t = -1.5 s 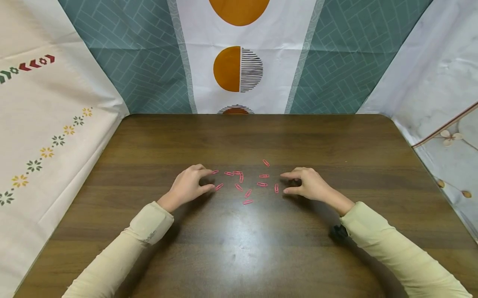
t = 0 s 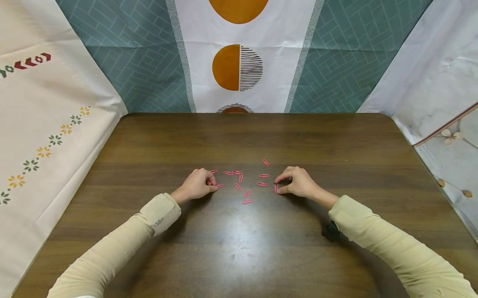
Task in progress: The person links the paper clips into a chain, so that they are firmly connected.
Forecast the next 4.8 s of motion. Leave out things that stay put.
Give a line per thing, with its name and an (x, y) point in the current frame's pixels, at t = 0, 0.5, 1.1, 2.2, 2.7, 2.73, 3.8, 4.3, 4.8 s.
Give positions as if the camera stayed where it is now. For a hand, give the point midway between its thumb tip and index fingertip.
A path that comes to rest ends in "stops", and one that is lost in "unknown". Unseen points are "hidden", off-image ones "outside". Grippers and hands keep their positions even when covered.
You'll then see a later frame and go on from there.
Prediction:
pink paper clip: (219, 186) (219, 187) (220, 186) (224, 175) (230, 174) (231, 174) (250, 177) stops
pink paper clip: (276, 188) (276, 189) (275, 189) (276, 183) (273, 183) (272, 183) (259, 184) stops
left hand: (213, 189) (213, 190) (212, 189) (219, 178) (226, 176) (227, 176) (245, 178) stops
right hand: (274, 188) (278, 190) (277, 192) (278, 185) (274, 184) (273, 184) (261, 183) stops

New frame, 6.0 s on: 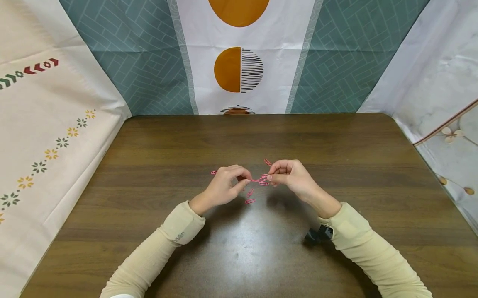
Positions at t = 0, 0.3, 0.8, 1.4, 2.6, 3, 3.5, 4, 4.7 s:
pink paper clip: (254, 180) (253, 181) (252, 183) hidden hidden hidden (244, 186) stops
pink paper clip: (262, 179) (262, 178) (259, 177) (259, 176) (251, 177) stops
right hand: (267, 177) (266, 177) (263, 176) (261, 176) (269, 174) (267, 162) (264, 161) (265, 161) (270, 165)

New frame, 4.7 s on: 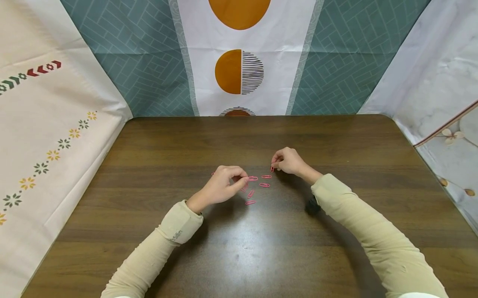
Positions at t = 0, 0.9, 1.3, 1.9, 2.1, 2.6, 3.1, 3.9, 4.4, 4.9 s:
pink paper clip: (273, 169) (271, 175) (271, 178) (266, 181) (264, 182) (263, 182) (265, 185) stops
right hand: (270, 166) (270, 172) (270, 176) (266, 177) (264, 178) (263, 178) (264, 179) stops

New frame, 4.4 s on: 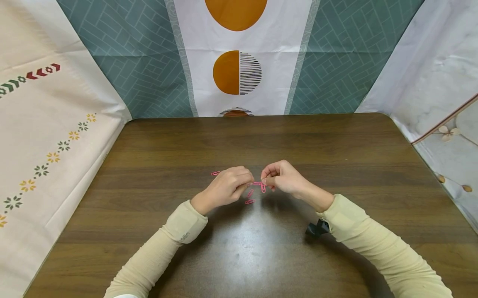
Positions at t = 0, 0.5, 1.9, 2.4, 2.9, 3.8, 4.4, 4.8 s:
pink paper clip: (263, 187) (263, 186) (264, 187) (262, 185) (261, 180) (260, 174) (262, 174) (263, 171)
right hand: (261, 182) (261, 182) (260, 181) (259, 179) (259, 177) (262, 177) (265, 173) (265, 171)

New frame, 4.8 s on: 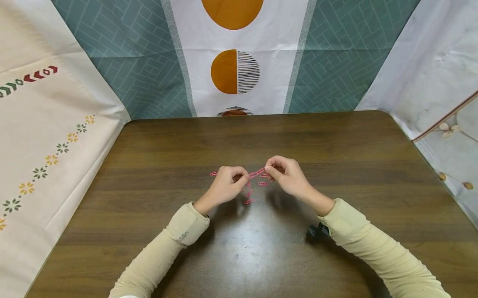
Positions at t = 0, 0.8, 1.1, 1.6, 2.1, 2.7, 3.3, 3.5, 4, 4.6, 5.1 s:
left hand: (245, 180) (255, 173) (254, 174) (248, 175) (248, 178) stops
right hand: (264, 170) (260, 170) (259, 171) (261, 181) (257, 185) (261, 185) (262, 181) (263, 181) (263, 178) (262, 176) (260, 174)

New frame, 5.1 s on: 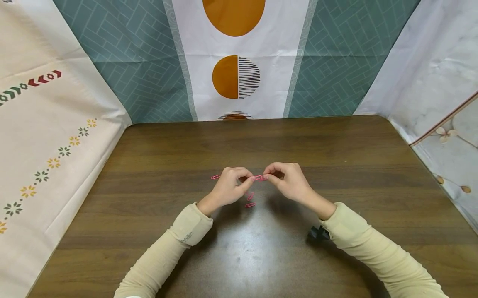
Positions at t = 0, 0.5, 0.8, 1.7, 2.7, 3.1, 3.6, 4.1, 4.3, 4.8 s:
pink paper clip: (257, 178) (257, 177) (257, 178) (260, 179) (253, 184) (251, 186) (247, 188) stops
pink paper clip: (261, 177) (262, 177) (263, 176) (263, 175) (259, 175) (256, 175) (254, 176) stops

